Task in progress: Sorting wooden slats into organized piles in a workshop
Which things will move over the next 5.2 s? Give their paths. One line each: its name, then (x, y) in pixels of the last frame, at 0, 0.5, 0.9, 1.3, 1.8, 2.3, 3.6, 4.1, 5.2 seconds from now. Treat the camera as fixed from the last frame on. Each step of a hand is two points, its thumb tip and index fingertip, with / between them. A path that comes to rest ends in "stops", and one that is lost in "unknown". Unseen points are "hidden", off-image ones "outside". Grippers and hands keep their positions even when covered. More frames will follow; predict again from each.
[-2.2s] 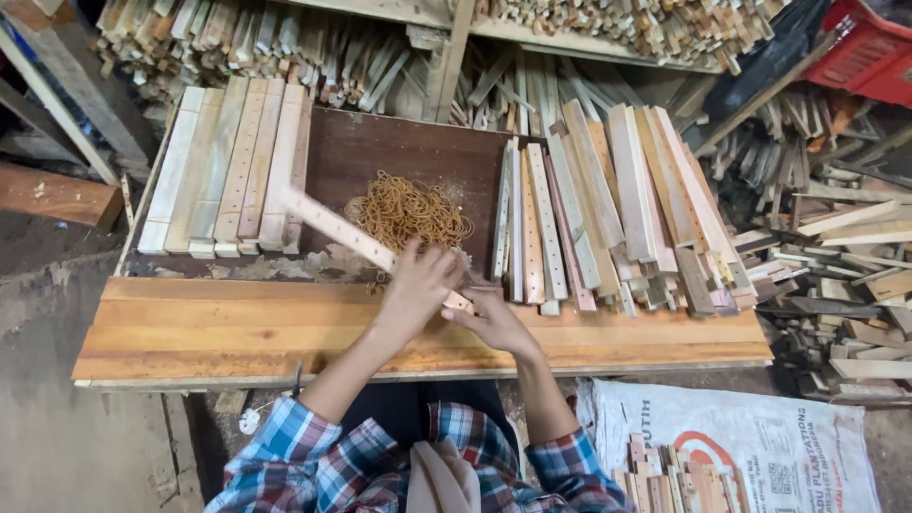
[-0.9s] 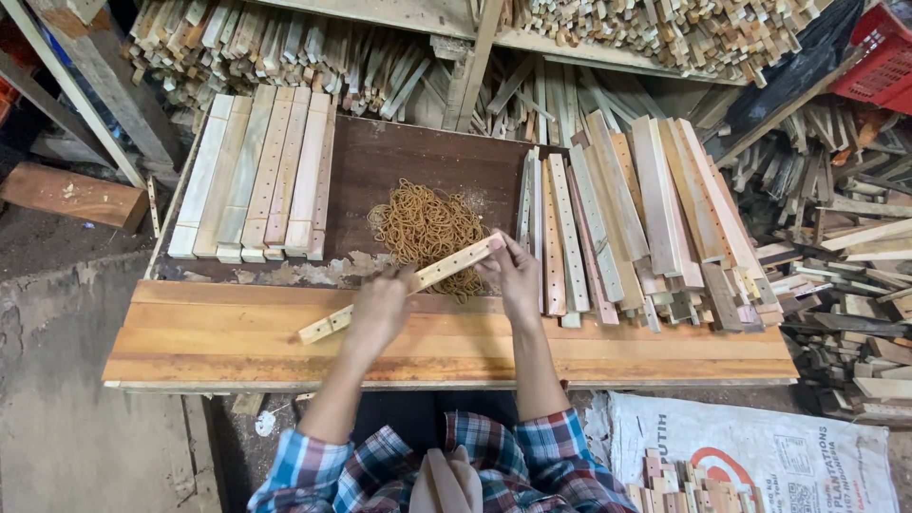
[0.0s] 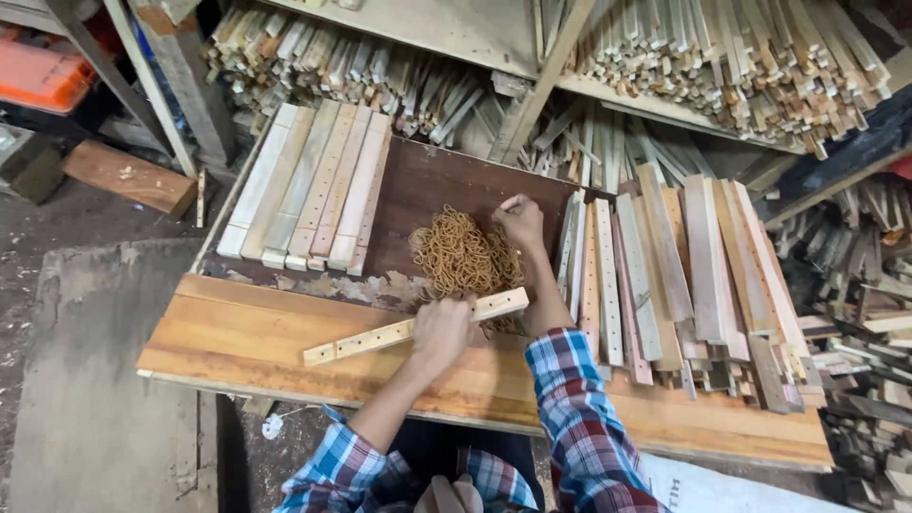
tan drilled wooden slat bundle: (415, 328) (416, 303) (412, 302) (418, 299) (436, 297) (437, 298) (425, 293) (308, 161) (291, 172)
left hand: (474, 330)/(471, 316) (475, 305)/(473, 285) (464, 301)/(466, 284) (473, 294)/(474, 279) (491, 303)/(493, 285) (489, 302)/(496, 280) (469, 326)/(479, 325) (311, 217)/(303, 181) (410, 207)/(399, 169)
right hand: (495, 215)/(499, 210) (530, 266)/(518, 256) (510, 324)/(513, 324) (501, 330)/(502, 324) (534, 297)/(527, 289) (515, 297)/(531, 280) (493, 367)/(490, 340) (293, 239)/(301, 226) (402, 253)/(408, 232)

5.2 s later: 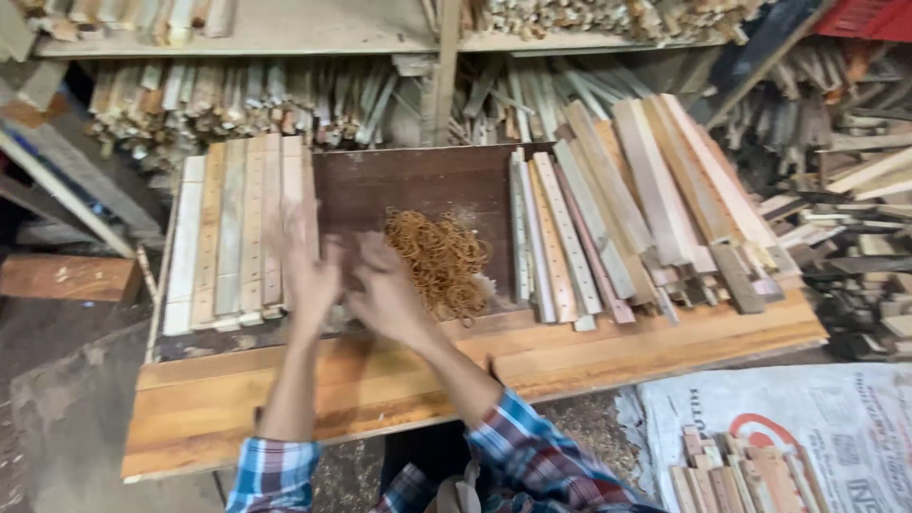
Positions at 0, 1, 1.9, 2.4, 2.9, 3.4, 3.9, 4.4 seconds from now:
pale whitish wooden slat bundle: hidden (565, 217) (561, 231) (524, 251) (404, 296) (402, 301) (402, 297) (412, 299)
left hand: (332, 238)/(305, 204) (589, 301)/(564, 248) (567, 273)/(552, 260) (471, 325)/(468, 290) (391, 327)/(389, 298) (477, 271)/(460, 267) (477, 271)/(448, 258) (482, 279)/(457, 270)
right hand: (337, 289)/(336, 265) (615, 291)/(624, 272) (587, 303)/(588, 286) (549, 229)/(553, 206) (488, 246)/(495, 224) (487, 246)/(495, 226) (488, 240)/(493, 224) (399, 205)/(396, 194)

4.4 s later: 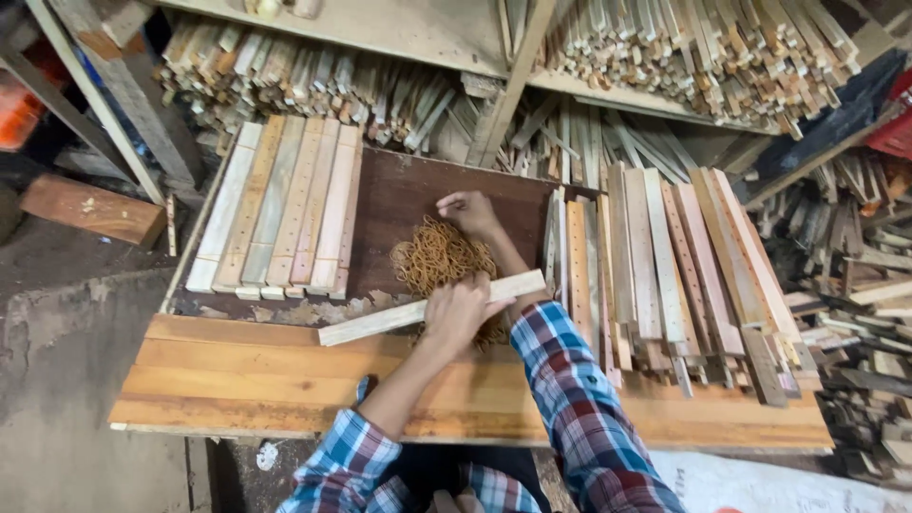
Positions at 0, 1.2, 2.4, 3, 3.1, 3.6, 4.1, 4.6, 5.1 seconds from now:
pale whitish wooden slat bundle: (432, 308) (419, 301) (423, 319) (448, 250) (456, 249) (449, 274) (422, 302) (424, 296) (425, 283)
left hand: (506, 305)/(482, 290) (496, 297)/(470, 286) (499, 350)/(476, 323) (472, 270)/(473, 263) (474, 270)/(474, 259) (449, 295)/(440, 272) (462, 305)/(454, 282) (460, 301)/(451, 286) (462, 281)/(457, 263)
right hand: (435, 214)/(435, 203) (503, 278)/(505, 260) (511, 315)/(505, 301) (495, 327)/(487, 322) (496, 330)/(485, 331) (561, 228)/(551, 222) (546, 226)/(502, 247) (422, 207)/(426, 204) (475, 269)/(472, 272)

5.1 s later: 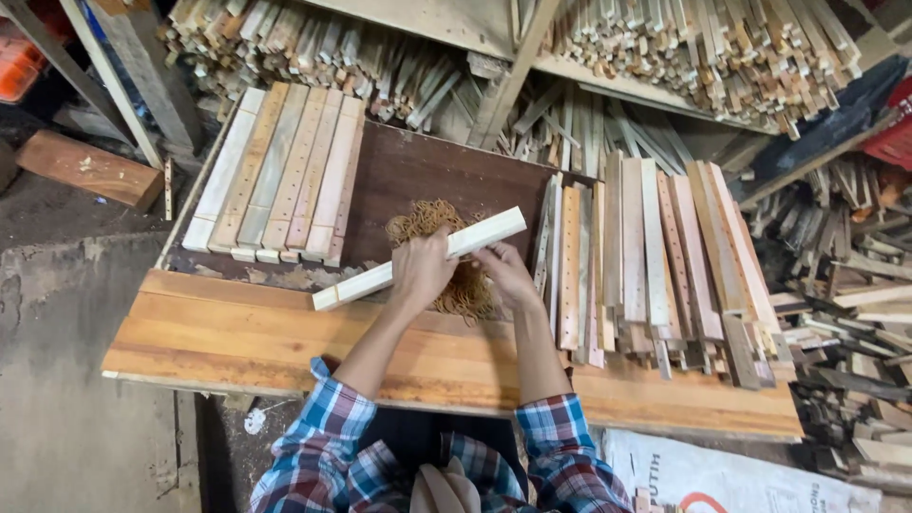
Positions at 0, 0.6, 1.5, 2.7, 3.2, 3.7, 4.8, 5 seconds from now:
pale whitish wooden slat bundle: (420, 259) (431, 280) (426, 280) (254, 151) (249, 140) (242, 137) (235, 161) (235, 161)
left hand: (457, 259)/(452, 242) (472, 285)/(462, 267) (471, 286)/(464, 261) (259, 175)/(246, 156) (246, 174)/(241, 155) (256, 175)/(244, 147) (541, 329)/(535, 309) (577, 309)/(559, 302)
right hand: (470, 247)/(467, 250) (528, 263)/(531, 235) (515, 246)/(519, 237) (252, 194)/(263, 169) (226, 198)/(241, 186) (284, 223)/(289, 193) (585, 325)/(596, 299) (579, 325)/(593, 302)

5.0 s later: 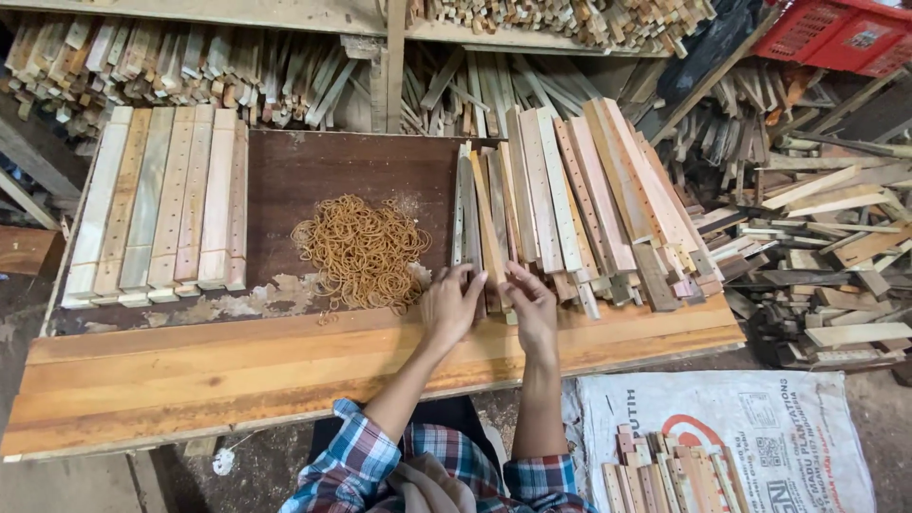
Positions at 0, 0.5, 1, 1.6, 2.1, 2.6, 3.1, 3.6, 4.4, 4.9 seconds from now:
orange and pale pink wooden slat bundle: (487, 225) (489, 237) (491, 235) (465, 253) (347, 258) (326, 268) stops
left hand: (491, 272)/(478, 270) (501, 266)/(502, 267) (502, 269)/(498, 268) (455, 321)/(443, 287) (323, 298)/(321, 278) (397, 245)/(383, 226) (389, 247)/(377, 233) (388, 251)/(379, 238) (387, 255)/(379, 243) (389, 257)/(382, 245)
right hand: (499, 287)/(509, 261) (543, 275)/(554, 255) (506, 306)/(518, 282) (483, 271)/(487, 261) (418, 216)/(428, 187) (416, 214)/(420, 192) (433, 216)/(430, 208) (436, 234)/(446, 228) (443, 220)/(439, 208) (398, 237)/(393, 222)

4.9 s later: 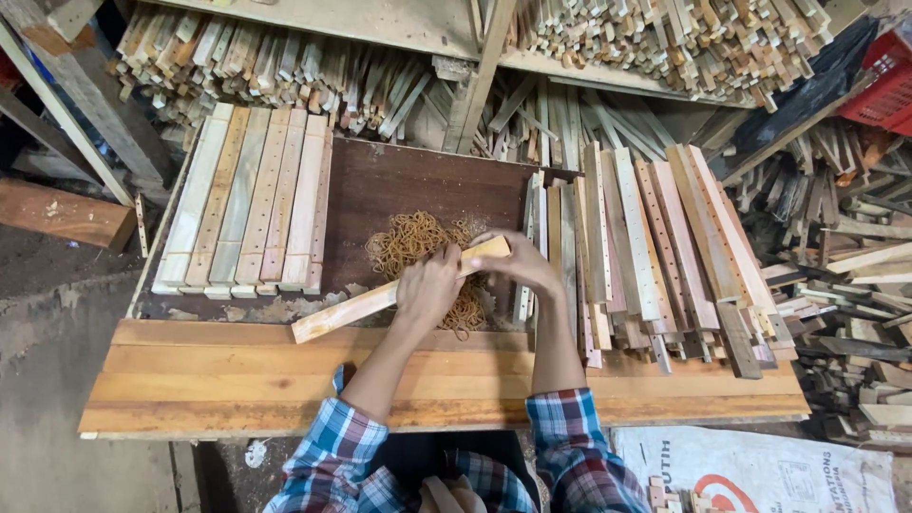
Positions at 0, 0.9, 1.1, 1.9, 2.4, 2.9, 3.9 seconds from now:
orange and pale pink wooden slat bundle: (400, 288) (402, 299) (397, 290) (459, 219) (416, 269) (417, 276) (412, 276)
left hand: (458, 279)/(452, 266) (460, 292)/(460, 274) (456, 297)/(462, 302) (467, 254)/(453, 237) (455, 264)/(443, 247) (456, 274)/(444, 256) (469, 257)/(439, 247)
right hand: (475, 262)/(470, 246) (489, 250)/(486, 247) (490, 304)/(482, 292) (493, 264)/(487, 244) (509, 213)/(500, 195) (507, 246)/(522, 238) (486, 268)/(497, 241)

